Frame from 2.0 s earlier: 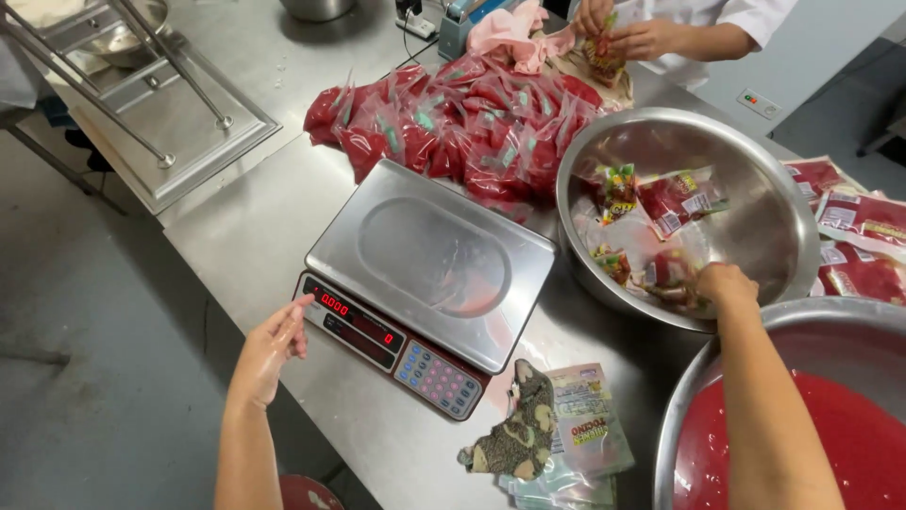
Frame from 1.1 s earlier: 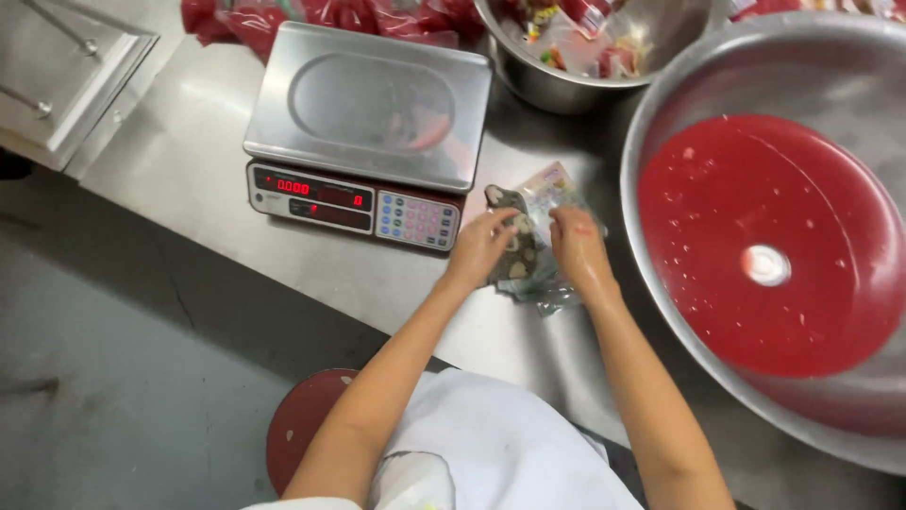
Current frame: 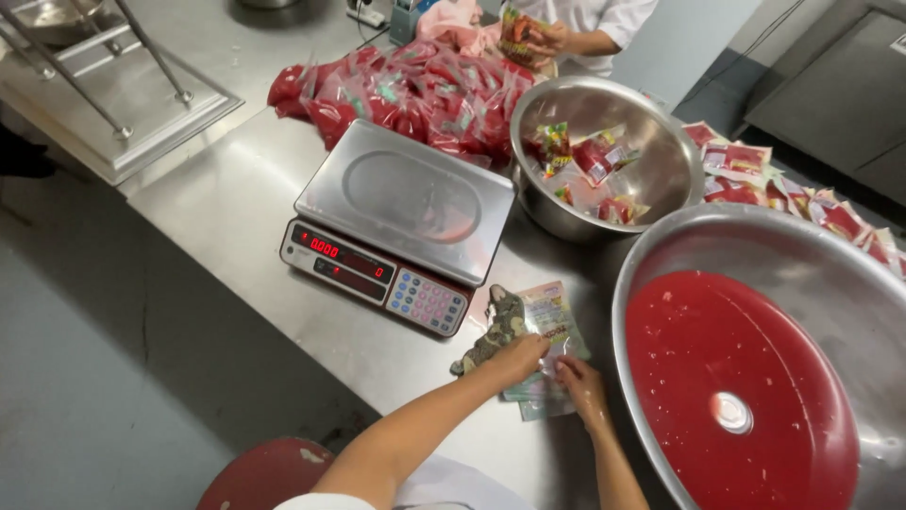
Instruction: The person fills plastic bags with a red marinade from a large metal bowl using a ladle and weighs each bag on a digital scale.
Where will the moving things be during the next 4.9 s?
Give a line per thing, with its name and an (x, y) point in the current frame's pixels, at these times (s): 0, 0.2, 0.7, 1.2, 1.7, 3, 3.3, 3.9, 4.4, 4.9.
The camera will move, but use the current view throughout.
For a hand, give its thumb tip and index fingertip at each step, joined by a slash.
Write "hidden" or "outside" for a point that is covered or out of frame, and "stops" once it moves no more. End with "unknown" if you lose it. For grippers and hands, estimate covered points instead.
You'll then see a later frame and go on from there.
printed plastic tocino pouch: (553, 333) (550, 329) (552, 308) (546, 301) (604, 301) (622, 330) (618, 316) (690, 293) (713, 304) (706, 301)
left hand: (539, 366)/(541, 359) (544, 363)/(553, 357) (550, 326)/(554, 326) (529, 316)/(528, 294) (579, 312)/(602, 300) (658, 368)/(668, 346) (667, 327)/(676, 314) (724, 319)/(739, 300) (698, 303)/(734, 288) (697, 300)/(724, 277)
right hand: (560, 365)/(557, 357) (565, 360)/(560, 354) (560, 318)/(556, 322) (546, 322)/(554, 327) (586, 349)/(598, 345) (641, 331)/(609, 301) (670, 317)/(626, 295) (708, 420)/(718, 384) (731, 445)/(742, 396) (735, 346)/(771, 339)

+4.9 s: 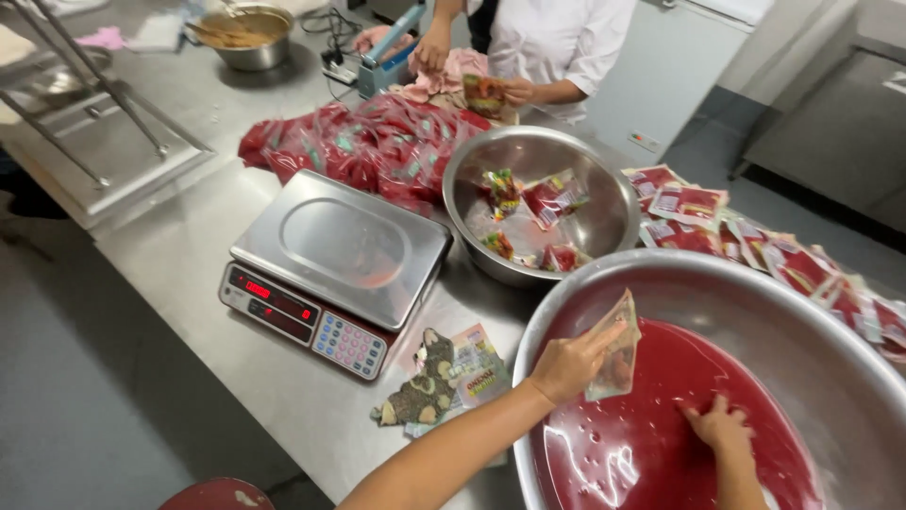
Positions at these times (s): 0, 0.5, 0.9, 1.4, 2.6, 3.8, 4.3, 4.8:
printed plastic tocino pouch: (613, 350) (607, 341) (615, 341) (618, 341) (615, 379) (605, 376) (602, 375) (589, 384)
left hand: (604, 348)/(625, 325) (597, 343)/(622, 321) (607, 349)/(631, 325) (615, 359)/(639, 340) (607, 358)/(630, 346) (596, 358)/(615, 346) (600, 355)/(612, 341) (599, 359)/(610, 363)
right hand: (679, 399)/(723, 392) (631, 359)/(639, 350) (577, 413)/(577, 397) (579, 508)/(569, 473) (544, 478)/(552, 448) (591, 444)/(586, 428) (615, 459)/(611, 443) (606, 375)/(617, 354)

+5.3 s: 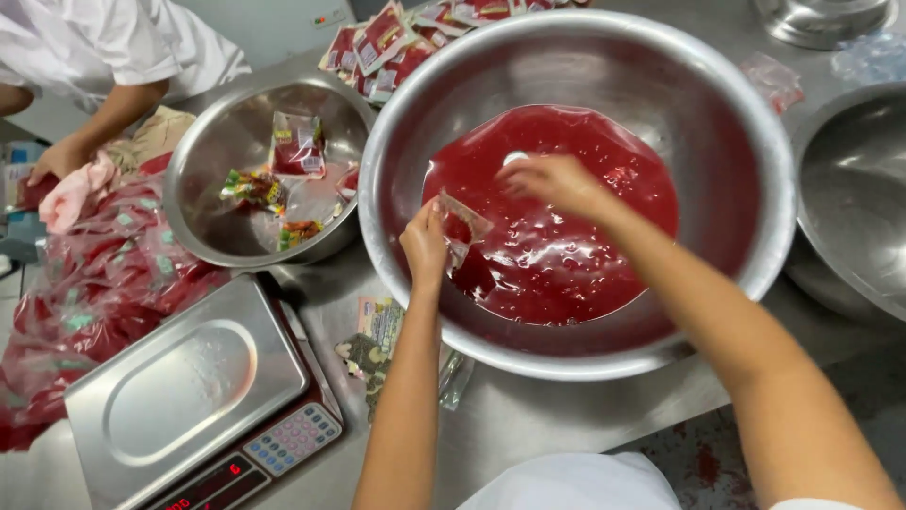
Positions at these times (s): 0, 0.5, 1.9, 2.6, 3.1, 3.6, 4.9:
printed plastic tocino pouch: (462, 231) (462, 217) (468, 216) (462, 232) (384, 215) (159, 391) (191, 371)
left hand: (435, 203)/(438, 196) (442, 203)/(442, 192) (443, 196)/(446, 189) (445, 202)/(449, 198) (339, 210)/(350, 196) (179, 353)/(166, 348) (230, 343)/(197, 345)
right hand: (512, 185)/(502, 176) (561, 215)/(561, 190) (568, 202)/(560, 203) (459, 237)/(448, 222) (508, 200)/(503, 187) (463, 223)/(447, 207) (485, 302)/(473, 283)

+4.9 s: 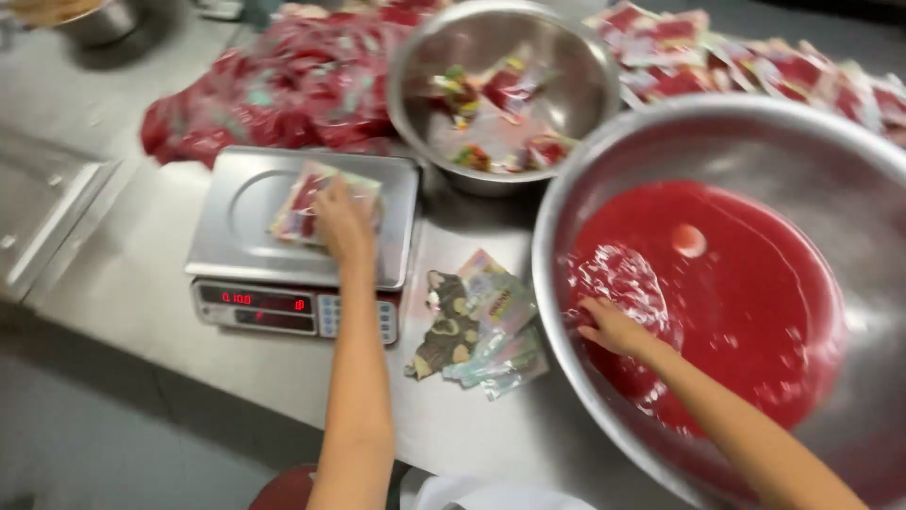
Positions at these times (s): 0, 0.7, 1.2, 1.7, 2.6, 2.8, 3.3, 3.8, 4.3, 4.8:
printed plastic tocino pouch: (323, 205) (517, 225) (611, 290) (633, 269) (625, 261) (622, 260) (626, 264) (637, 277) (638, 283) (385, 190)
left hand: (363, 206)/(342, 189) (500, 180)/(505, 174) (621, 228)/(622, 219) (638, 215)/(639, 211) (625, 214)/(623, 209) (617, 215)/(614, 210) (623, 218)/(622, 212) (644, 237)/(644, 233) (644, 237)/(644, 240) (372, 142)/(360, 169)
right hand: (580, 335)/(580, 311) (619, 350)/(611, 337) (577, 279)/(590, 245) (640, 268)/(637, 253) (673, 284)/(705, 279) (602, 265)/(633, 258) (615, 294)/(615, 283) (688, 303)/(677, 289) (679, 290)/(668, 254) (778, 331)/(791, 325)

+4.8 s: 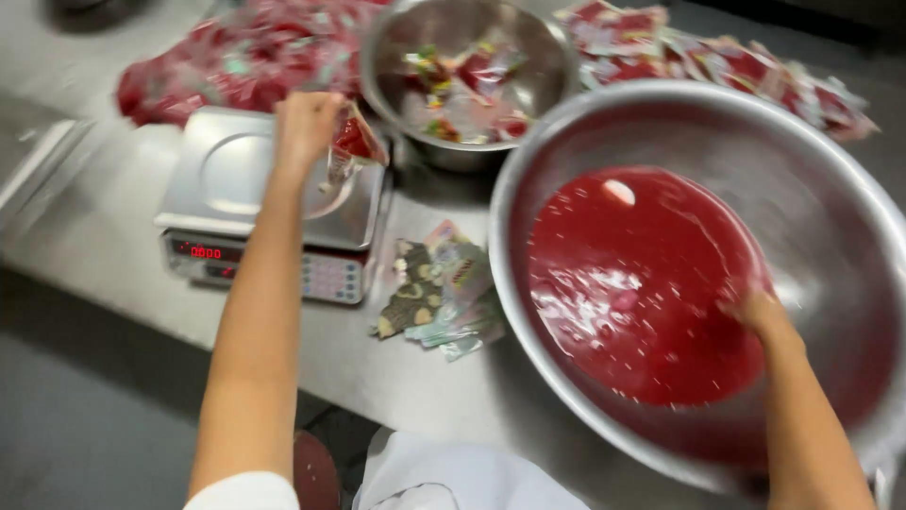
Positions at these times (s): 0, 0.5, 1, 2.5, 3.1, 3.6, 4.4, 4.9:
printed plastic tocino pouch: (351, 144) (284, 178) (279, 179) (610, 208) (599, 217) (585, 210) (581, 202) (576, 200)
left hand: (341, 99)/(329, 125) (384, 180)/(368, 153) (342, 182)/(321, 154) (617, 189)/(621, 188) (599, 202)/(606, 198) (583, 182)/(585, 177) (577, 176)/(579, 171) (571, 173)/(574, 167)
right hand: (716, 301)/(729, 297) (644, 280)/(645, 261) (573, 272)/(570, 259) (602, 232)/(594, 228) (594, 239)/(589, 229) (659, 277)/(637, 270) (569, 241)/(570, 232) (581, 185)/(586, 184)

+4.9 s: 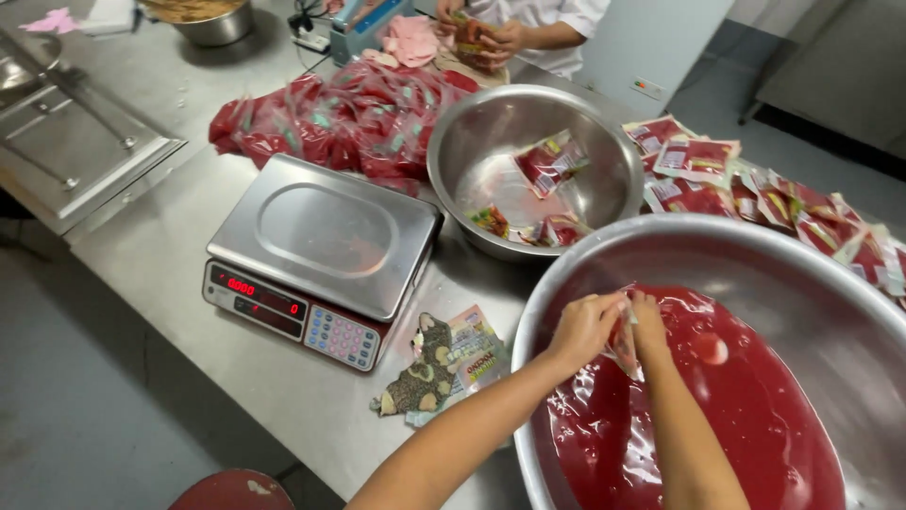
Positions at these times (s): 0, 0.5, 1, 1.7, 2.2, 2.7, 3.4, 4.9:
printed plastic tocino pouch: (623, 336) (621, 337) (625, 334) (622, 333) (623, 339) (617, 334) (619, 334) (487, 229)
left hand: (622, 303)/(625, 296) (624, 304)/(627, 298) (621, 301)/(625, 296) (623, 301)/(626, 295) (625, 304)/(628, 300) (618, 302)/(619, 298) (619, 301)/(622, 296) (479, 184)/(474, 197)
right hand: (628, 301)/(634, 300) (614, 314)/(620, 316) (605, 363)/(606, 352) (613, 348)/(607, 342) (605, 376)/(612, 362) (611, 360)/(611, 354) (708, 403)/(703, 392) (716, 330)/(707, 315)

